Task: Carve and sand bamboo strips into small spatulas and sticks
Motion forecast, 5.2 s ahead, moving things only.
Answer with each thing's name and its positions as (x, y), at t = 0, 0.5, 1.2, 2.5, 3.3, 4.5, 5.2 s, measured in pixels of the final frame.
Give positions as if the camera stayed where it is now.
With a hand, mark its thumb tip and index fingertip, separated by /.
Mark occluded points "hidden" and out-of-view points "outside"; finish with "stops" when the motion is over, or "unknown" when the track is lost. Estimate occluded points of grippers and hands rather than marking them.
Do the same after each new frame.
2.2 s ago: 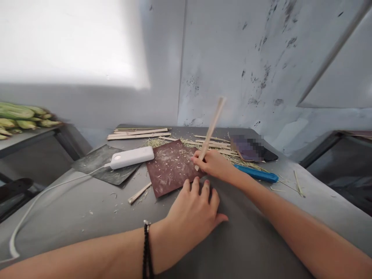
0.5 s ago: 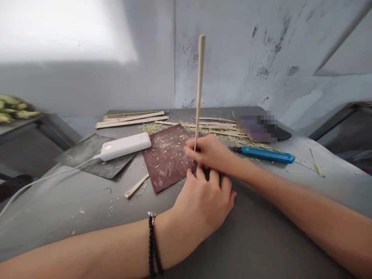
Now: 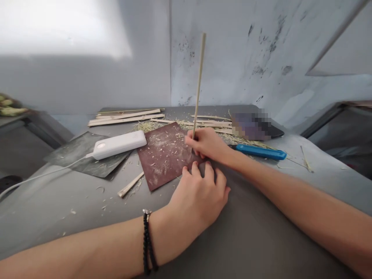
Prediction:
long carved bamboo strip: (198, 97) (190, 103) (194, 101) (199, 103) (210, 101) (197, 97) (196, 96)

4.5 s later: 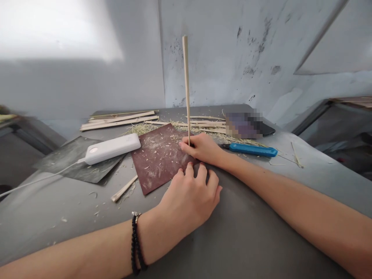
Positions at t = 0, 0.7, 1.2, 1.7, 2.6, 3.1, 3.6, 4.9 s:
long carved bamboo strip: (188, 98) (187, 97) (182, 97) (181, 96) (175, 95) (176, 95) (245, 81) (283, 205)
left hand: (217, 186)/(209, 178) (216, 185)/(209, 180) (215, 185)/(208, 180) (214, 185)/(208, 180) (213, 184)/(208, 180) (214, 185)/(207, 181) (215, 186)/(209, 178) (127, 251)/(139, 220)
right hand: (181, 145)/(193, 152) (181, 144)/(191, 151) (181, 144)/(190, 152) (181, 145)/(190, 152) (180, 145)/(188, 152) (180, 146)/(190, 152) (190, 123)/(198, 134) (228, 183)/(217, 183)

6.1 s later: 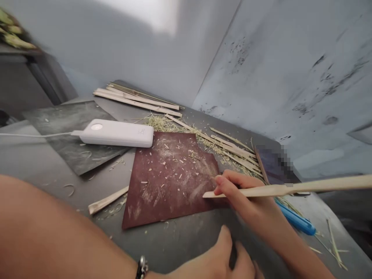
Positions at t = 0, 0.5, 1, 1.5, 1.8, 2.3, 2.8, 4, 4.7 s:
long carved bamboo strip: (291, 188) (292, 170) (283, 193) (301, 179) (314, 167) (320, 171) (322, 173) (312, 168) (293, 174)
left hand: (251, 278)/(257, 264) outside/(260, 263) outside/(262, 265) outside/(258, 262) (253, 278)/(257, 263) (252, 278)/(255, 262) outside/(257, 267) outside/(255, 266) outside/(256, 267)
right hand: (216, 175)/(224, 200) (214, 172)/(221, 195) (208, 179)/(219, 204) (209, 177)/(212, 198) (209, 174)/(212, 198) (210, 172)/(212, 198) (211, 173)/(213, 200) (212, 170)/(212, 199) (213, 169)/(208, 198)

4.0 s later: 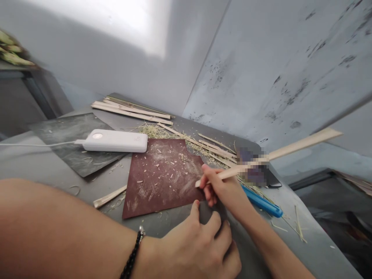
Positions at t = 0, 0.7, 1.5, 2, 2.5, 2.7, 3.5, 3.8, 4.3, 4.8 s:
long carved bamboo strip: (260, 161) (249, 166) (252, 168) (258, 177) (253, 172) (258, 160) (259, 165) (261, 176) (264, 176) (260, 177)
left hand: (236, 268)/(232, 245) outside/(233, 245) (230, 254)/(230, 243) (228, 255)/(230, 245) (228, 255)/(230, 246) (228, 255)/(230, 244) (229, 255)/(232, 245) (233, 264)/(233, 246) (238, 275)/(233, 245) (235, 264)/(233, 245)
right hand: (196, 168)/(197, 193) (195, 167)/(194, 193) (193, 169)/(192, 194) (193, 170)/(193, 194) (190, 174)/(192, 197) stops

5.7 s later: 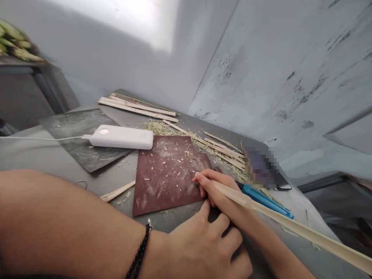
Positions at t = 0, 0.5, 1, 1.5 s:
long carved bamboo strip: (263, 209) (251, 217) stops
left hand: (250, 275)/(244, 250) (250, 276)/(245, 251) outside/(244, 253) outside/(244, 253)

